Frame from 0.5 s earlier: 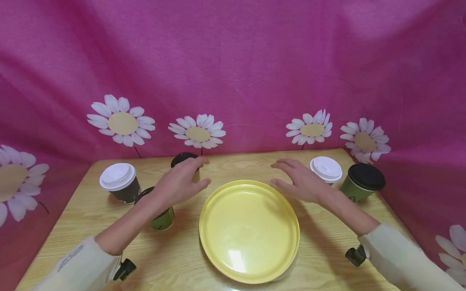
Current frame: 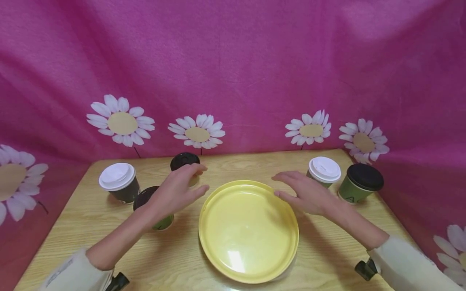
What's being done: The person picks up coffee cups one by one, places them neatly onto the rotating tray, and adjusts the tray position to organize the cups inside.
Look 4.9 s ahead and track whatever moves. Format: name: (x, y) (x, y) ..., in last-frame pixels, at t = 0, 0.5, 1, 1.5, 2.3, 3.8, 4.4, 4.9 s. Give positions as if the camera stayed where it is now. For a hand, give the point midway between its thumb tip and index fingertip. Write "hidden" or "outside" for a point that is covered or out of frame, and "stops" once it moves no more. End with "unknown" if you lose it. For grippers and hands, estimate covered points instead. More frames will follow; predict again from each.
left hand: (212, 176) (198, 178) (187, 180) (170, 182) (149, 189) (156, 207) (159, 205) (162, 203)
right hand: (275, 184) (277, 201) (279, 217) (281, 227) (284, 245) (283, 252) stops

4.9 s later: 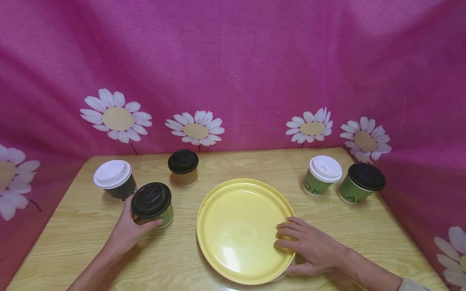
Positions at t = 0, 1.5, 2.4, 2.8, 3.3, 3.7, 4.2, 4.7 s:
green cup with black lid: (154, 205) (212, 219) (224, 232) (227, 234) stops
left hand: (159, 202) (214, 216) (226, 230) (229, 233) (229, 235) (228, 234) (225, 231) (231, 233)

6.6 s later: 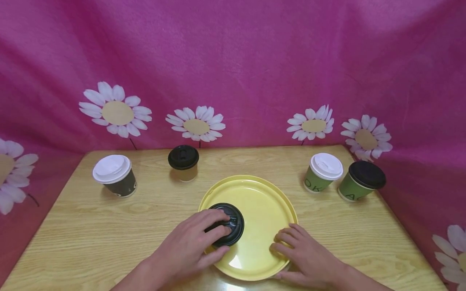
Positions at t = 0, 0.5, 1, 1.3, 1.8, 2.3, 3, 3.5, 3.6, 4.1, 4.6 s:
green cup with black lid: (224, 226) (221, 222) (218, 217) (217, 216) (217, 214) (217, 210) (216, 208) stops
left hand: (232, 237) (229, 232) (225, 225) (225, 222) (224, 220) (222, 218) (221, 215) stops
right hand: (274, 257) (269, 261) (264, 264) (261, 266) (259, 266) (257, 268) (255, 269) (254, 270) (255, 269) (258, 268) (275, 260)

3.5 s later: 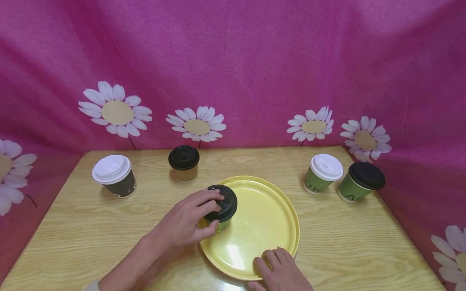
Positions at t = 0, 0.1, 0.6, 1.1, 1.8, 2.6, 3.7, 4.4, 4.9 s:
left hand: (222, 215) (222, 215) (221, 214) (221, 214) (222, 214) (214, 201) (111, 172) (112, 180) (116, 180)
right hand: (256, 270) (256, 270) (260, 269) (277, 260) (277, 261) (276, 260) (274, 264) stops

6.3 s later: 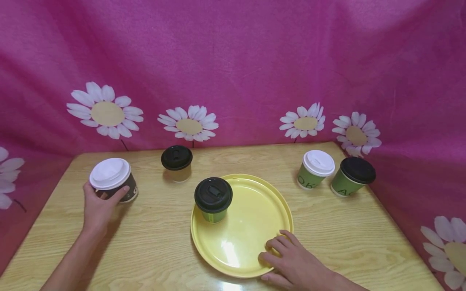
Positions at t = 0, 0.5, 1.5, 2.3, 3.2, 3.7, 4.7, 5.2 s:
dark cup with white lid: (114, 180) (128, 184) (177, 214) (206, 232) (214, 231) (218, 233) (221, 237) (221, 237)
left hand: (121, 178) (135, 184) (180, 214) (208, 230) (216, 230) (219, 231) (221, 236) (221, 236)

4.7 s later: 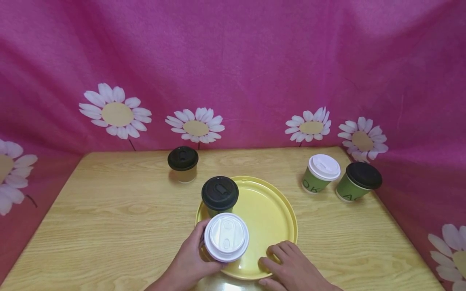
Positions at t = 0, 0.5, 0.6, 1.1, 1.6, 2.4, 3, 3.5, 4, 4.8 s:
left hand: (226, 236) (226, 237) (226, 235) (224, 232) (221, 232) (232, 240) (239, 240) stops
right hand: (263, 267) (263, 267) (263, 267) (262, 267) (262, 268) (262, 268) (262, 268) (261, 269) (265, 258) (279, 226)

